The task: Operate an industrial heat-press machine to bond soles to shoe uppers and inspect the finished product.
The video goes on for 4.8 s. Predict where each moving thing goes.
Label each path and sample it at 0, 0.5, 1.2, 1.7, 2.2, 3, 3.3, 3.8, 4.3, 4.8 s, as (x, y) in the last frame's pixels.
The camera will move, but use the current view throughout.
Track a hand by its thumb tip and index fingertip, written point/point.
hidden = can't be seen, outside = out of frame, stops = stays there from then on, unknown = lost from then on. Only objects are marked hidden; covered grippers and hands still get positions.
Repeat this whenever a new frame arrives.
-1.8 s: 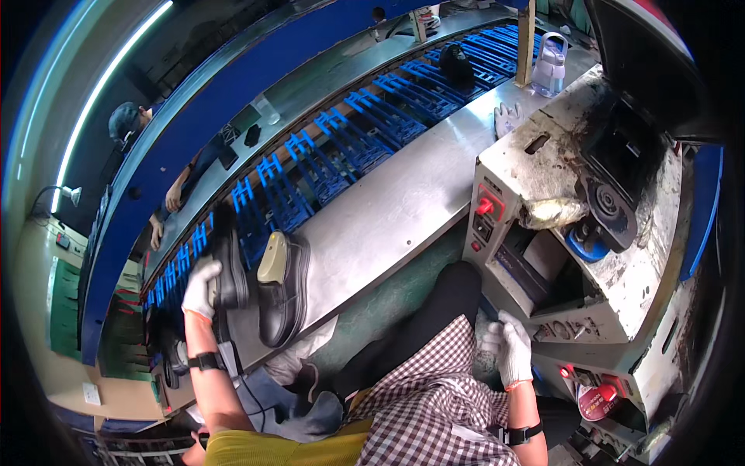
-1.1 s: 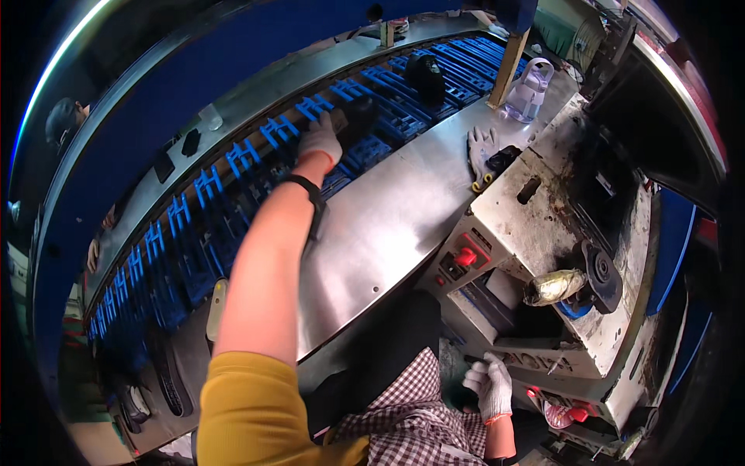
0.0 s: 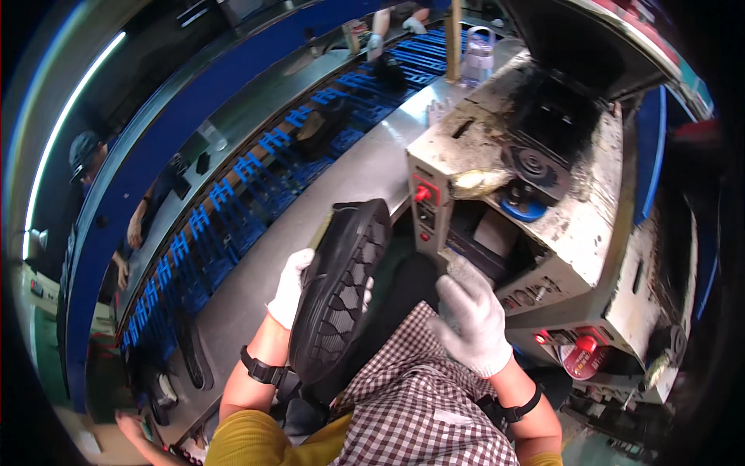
black shoe on a pale green last: (340, 285) (513, 215) (567, 82) (559, 96) (561, 99) (572, 101) (550, 119) hidden hidden hidden
red press lid with black handle: (588, 41) (588, 41) (588, 41) (598, 26) (594, 31) (595, 39) (564, 79) (566, 108) (570, 109) (564, 102)
metal locking lever with tape-wrapped handle: (503, 175) (503, 175) (503, 175) (503, 175) (503, 175) (503, 175) (503, 175) (495, 188) (531, 195) (546, 187)
left hand: (314, 255)/(364, 261) (446, 246)/(480, 274) (450, 6)/(451, 5) outside outside outside (589, 32)/(574, 34) (554, 127)/(550, 124) (552, 128)/(551, 122) (537, 151)/(554, 118)
right hand: (441, 315)/(436, 284) (552, 322)/(577, 235) (546, 88)/(568, 83) (534, 92)/(567, 92) (525, 119)/(542, 93) (529, 126)/(547, 97) (560, 196)/(563, 183) (469, 224)/(439, 204) (567, 237)/(524, 207) (559, 211)/(575, 179)

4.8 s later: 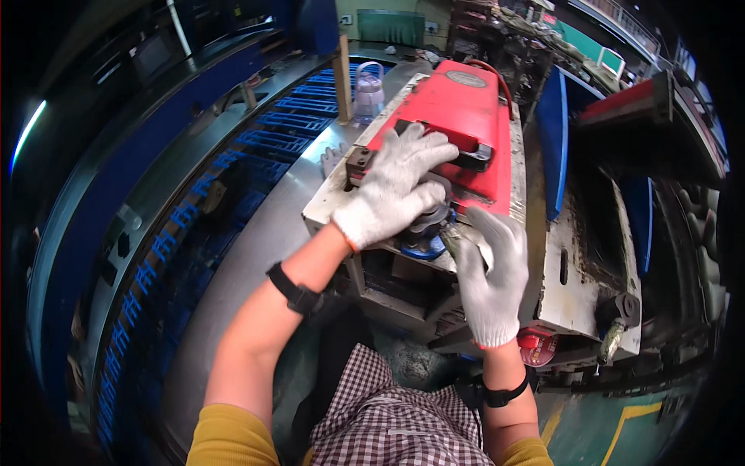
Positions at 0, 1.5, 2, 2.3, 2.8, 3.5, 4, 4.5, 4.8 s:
metal locking lever with tape-wrapped handle: (445, 227) (430, 211) stops
left hand: (432, 190)/(445, 153) (317, 193)/(325, 186) stops
right hand: (463, 245)/(473, 211) (440, 240)/(447, 196) stops

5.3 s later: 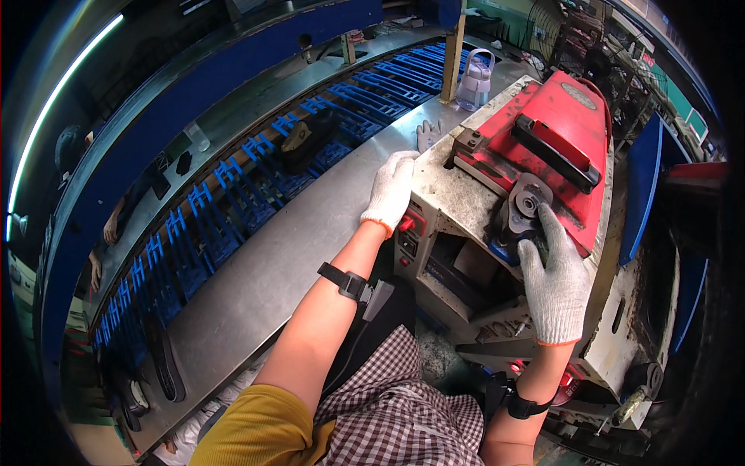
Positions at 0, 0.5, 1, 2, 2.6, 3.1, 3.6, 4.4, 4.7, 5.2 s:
black shoe on a pale green last: (307, 140) (307, 140) (307, 140) (307, 133) (344, 106) (355, 91) (350, 98) stops
right hand: (528, 245)/(546, 208) (528, 246)/(546, 207) (528, 246)/(546, 207) (543, 266)/(557, 221) (548, 254)/(562, 221) (554, 263)/(570, 234) (543, 271)/(556, 227) (528, 247)/(541, 212) (542, 241)/(547, 207) (539, 242)/(544, 209)

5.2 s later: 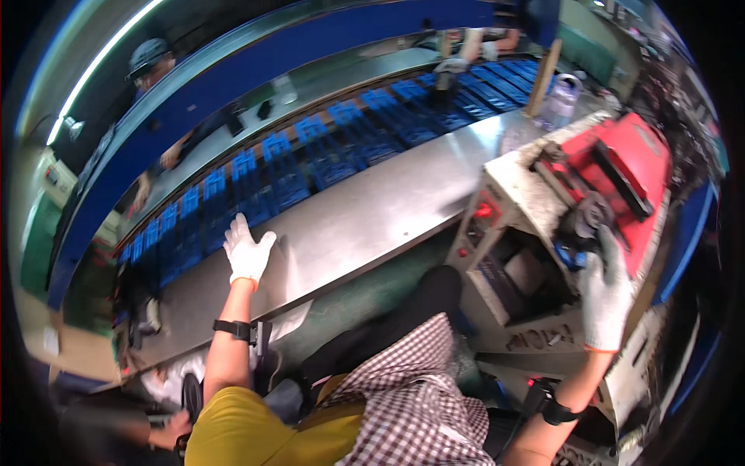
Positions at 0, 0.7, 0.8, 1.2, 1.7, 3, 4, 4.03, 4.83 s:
left hand: (271, 236)/(238, 215) (619, 200)/(630, 182) (624, 206)/(625, 188) (634, 230)/(622, 207) (630, 211)/(611, 193) (637, 222)/(618, 201) (636, 223)/(618, 203) (637, 224)/(618, 203) (625, 204)/(607, 191)
right hand: (595, 257)/(604, 229) (591, 257)/(604, 233) (588, 255)/(601, 231) (597, 260)/(597, 239) (593, 254)/(585, 227) (596, 260)/(589, 237) (596, 258)/(590, 239) (598, 259)/(590, 239) (588, 246)/(580, 221)

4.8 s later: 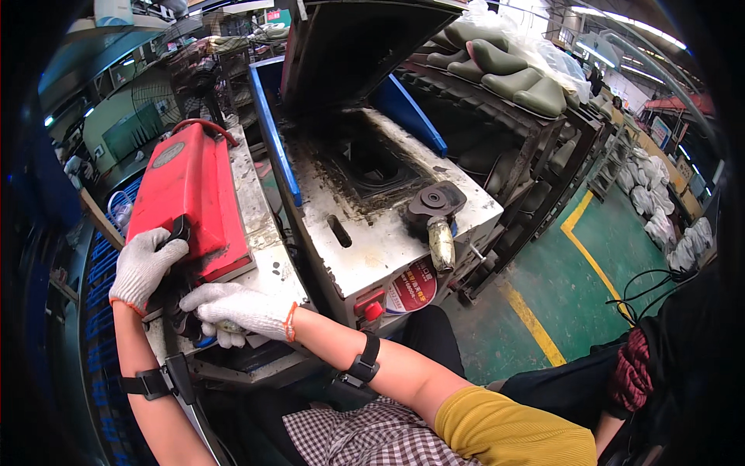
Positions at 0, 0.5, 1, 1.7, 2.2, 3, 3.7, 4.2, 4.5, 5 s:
black shoe on a pale green last: hidden hidden hidden hidden hidden (182, 205) (219, 285) (280, 417) (300, 419) (296, 427)
red press lid with black handle: (186, 204) (186, 204) (186, 204) (183, 213) (179, 212) (124, 133) (90, 164) (90, 164) (90, 164) hidden
metal locking lever with tape-wrapped handle: (204, 315) (204, 315) (204, 315) (196, 318) (179, 321) (171, 331) stops
left hand: (181, 244)/(172, 257) (182, 244)/(171, 256) (192, 241)/(184, 244) (190, 240)/(182, 248) (192, 245)/(182, 247) (112, 125)/(96, 88) (83, 310)/(90, 271) (238, 424)/(205, 379) (286, 421)/(228, 391) (272, 417)/(236, 394)
right hand: (204, 309)/(187, 305) (206, 308)/(188, 303) (212, 308)/(196, 302) (199, 346)/(192, 329) (166, 360)/(165, 325) (170, 233)/(183, 186) (307, 304)/(259, 260) (336, 417)/(298, 405) (339, 412)/(308, 406) (337, 427)/(300, 415)

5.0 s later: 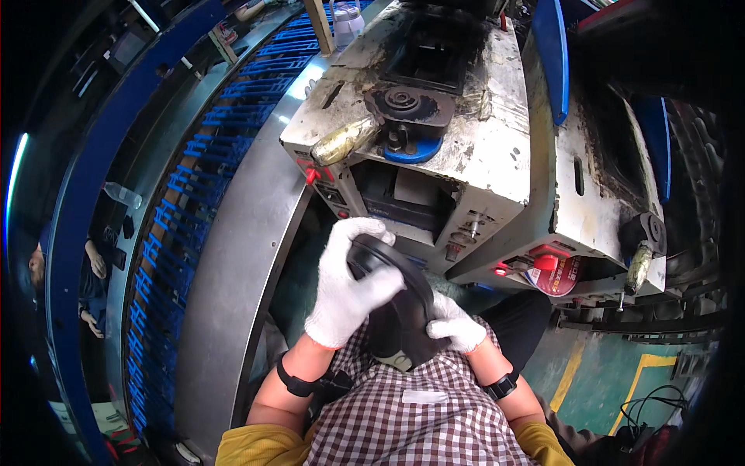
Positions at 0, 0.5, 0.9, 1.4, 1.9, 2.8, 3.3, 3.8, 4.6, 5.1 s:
black shoe on a pale green last: (398, 301) (409, 302) (418, 309) (426, 305) (409, 290) (404, 288) (404, 288) (394, 282) (372, 289) (379, 277)
left hand: (396, 276)/(380, 228) (358, 233)/(381, 217) (384, 259)/(390, 220) (389, 274)/(395, 216) (366, 253)/(365, 213) (359, 259)/(357, 222) (359, 258)/(356, 224) (355, 241)/(364, 221) (331, 239)/(365, 235) (331, 241)/(352, 232)
right hand: (429, 331)/(397, 290) (424, 303)/(398, 307) (417, 306)/(396, 309) (416, 298)/(388, 313) (420, 287)/(383, 302) (419, 288)/(380, 304) (419, 287)/(379, 302) (416, 278)/(382, 293) (400, 281)/(379, 282) (413, 282)/(375, 295)

